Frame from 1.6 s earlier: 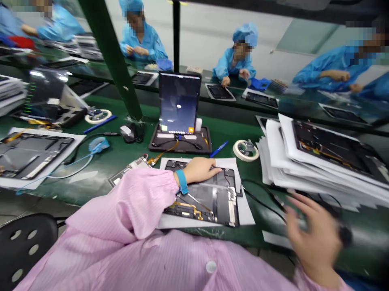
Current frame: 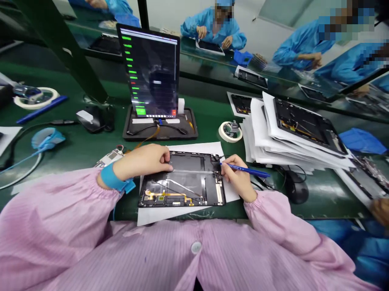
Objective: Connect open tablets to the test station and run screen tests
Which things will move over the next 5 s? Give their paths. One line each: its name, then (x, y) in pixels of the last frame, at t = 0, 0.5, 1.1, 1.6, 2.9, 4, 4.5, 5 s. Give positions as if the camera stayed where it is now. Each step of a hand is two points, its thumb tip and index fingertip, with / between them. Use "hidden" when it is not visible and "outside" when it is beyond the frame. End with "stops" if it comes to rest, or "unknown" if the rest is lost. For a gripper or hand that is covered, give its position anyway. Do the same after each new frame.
open black tablet on white sheet: (184, 179) (184, 179) (184, 179) (181, 180) (194, 92) hidden hidden hidden
open black tablet on white sheet: (241, 104) (241, 104) (241, 104) (241, 104) (217, 95) (219, 49) (189, 186) (189, 177)
blue pen: (246, 170) (244, 171) (204, 130) stops
orange flex cable: (135, 148) (134, 151) (146, 141) (154, 137) (148, 126) (153, 134) (135, 126) (134, 148)
left hand: (172, 166)/(166, 162) (168, 170)/(165, 174) (170, 166)/(168, 169) (169, 139)/(168, 143) (158, 119)/(160, 134) (163, 127)/(165, 137) (145, 117)/(150, 127) (166, 160)/(170, 161)
right hand: (222, 162)/(226, 164) (221, 164)/(224, 168) (212, 113)/(214, 104) (189, 145)/(189, 139) (213, 87)/(216, 84) (248, 48)/(248, 49) (191, 218)/(165, 209) (174, 165)/(176, 165)

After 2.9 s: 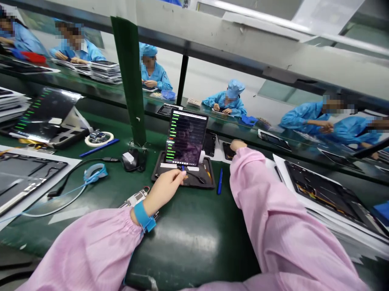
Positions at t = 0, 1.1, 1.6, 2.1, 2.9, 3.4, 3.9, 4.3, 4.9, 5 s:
open black tablet on white sheet: (230, 151) (234, 125) (208, 250) (202, 236) stops
orange flex cable: (175, 175) (178, 182) (166, 173) (158, 193) (160, 193) (159, 195) (178, 212) (158, 197) stops
black USB cable: (257, 219) (257, 219) (257, 219) (257, 219) (257, 219) (257, 219) (257, 219) (257, 219) (268, 250) (267, 257)
left hand: (186, 171)/(184, 183) (188, 178)/(186, 186) (177, 170)/(178, 177) (184, 211)/(187, 213) (183, 218)/(188, 222) (186, 219)/(187, 223) (182, 162)/(184, 146) (216, 200)/(213, 201) (222, 211)/(214, 212) (222, 211)/(214, 212)
right hand: (226, 144)/(229, 142) (256, 129)/(255, 129) outside/(189, 281) (190, 219)/(193, 219) (191, 220)/(194, 222) (192, 220)/(193, 220) (194, 216)/(195, 220) (213, 247)/(209, 240) (260, 245)/(258, 251) (260, 250)/(256, 253)

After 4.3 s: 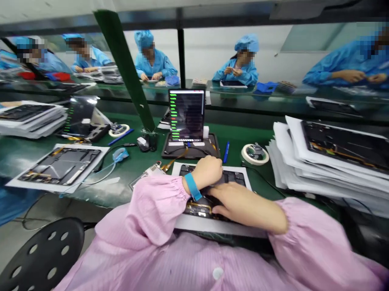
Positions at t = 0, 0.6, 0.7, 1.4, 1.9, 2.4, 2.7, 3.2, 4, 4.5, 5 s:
open black tablet on white sheet: (214, 192) (214, 192) (214, 192) (214, 192) (213, 203) (211, 203) (212, 202) (213, 201) stops
black USB cable: (264, 178) (273, 202) (271, 208) (267, 207) (259, 210) (257, 211) (254, 208) (261, 211) (256, 205) stops
left hand: (219, 165)/(217, 166) (226, 175)/(219, 176) (227, 175)/(220, 177) (227, 172)/(221, 174) (227, 196)/(223, 176) (209, 195)/(226, 175) (227, 186)/(221, 177) (227, 187)/(218, 180) (229, 183)/(221, 175) (177, 134)/(181, 126) (170, 134)/(170, 126)
right hand: (215, 199)/(211, 194) (263, 198)/(263, 204) (263, 202)/(261, 206) (258, 207)/(256, 206) (255, 209)/(251, 209) (255, 212)/(249, 209) (252, 211)/(247, 209) (259, 210)/(252, 207) (254, 208)/(250, 204) stops

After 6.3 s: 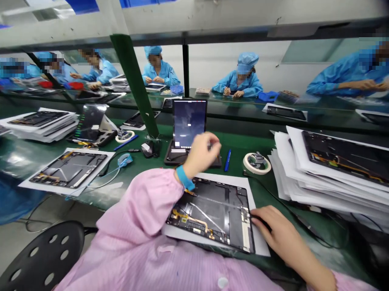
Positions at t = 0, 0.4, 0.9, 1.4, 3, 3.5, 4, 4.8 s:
black USB cable: (260, 218) (267, 220) (269, 214) (257, 209) (278, 225) (278, 225) (278, 225) (271, 216)
black computer mouse: (361, 244) (361, 244) (361, 244) (361, 244) hidden (361, 243) (367, 252) (367, 252)
left hand: (216, 144)/(216, 142) (234, 184)/(226, 186) (226, 178)/(220, 181) (226, 179)/(219, 181) (229, 179)/(222, 180) (228, 179)/(222, 180) (230, 181)/(222, 182) (234, 185)/(219, 186)
right hand: (254, 219)/(250, 216) (258, 215)/(265, 221) (256, 187)/(255, 184) (250, 203)/(251, 207) unknown

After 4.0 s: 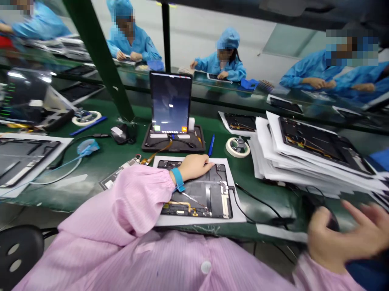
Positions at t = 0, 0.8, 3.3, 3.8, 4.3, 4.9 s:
black USB cable: (258, 202) (251, 191) (255, 187) stops
left hand: (213, 163)/(206, 164) (218, 167)/(203, 169) (218, 166)/(206, 167) (218, 166)/(206, 167) (218, 166)/(205, 167) (219, 166)/(213, 155)

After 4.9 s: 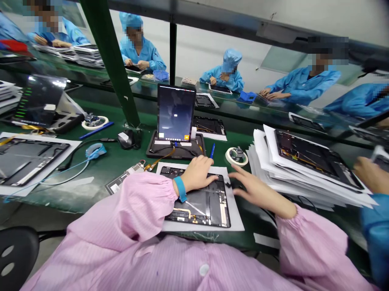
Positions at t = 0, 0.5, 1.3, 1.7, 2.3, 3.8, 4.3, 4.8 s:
blue pen: (212, 151) (235, 158) (244, 192) (234, 174) (224, 155) hidden hidden hidden
orange flex cable: (152, 166) (152, 166) (152, 167) (153, 165) (155, 163) (165, 151) (166, 151) (160, 146)
left hand: (219, 176)/(213, 165) (161, 135)/(156, 132) (180, 185)/(174, 187) (175, 184)/(175, 188) (175, 184)/(176, 186) (171, 146)/(174, 146) (171, 146)/(174, 147) (170, 144)/(171, 144)
right hand: (232, 185)/(227, 176) (224, 151)/(226, 150) (224, 184)/(227, 188) (222, 165)/(221, 163) (223, 129)/(231, 124) unknown

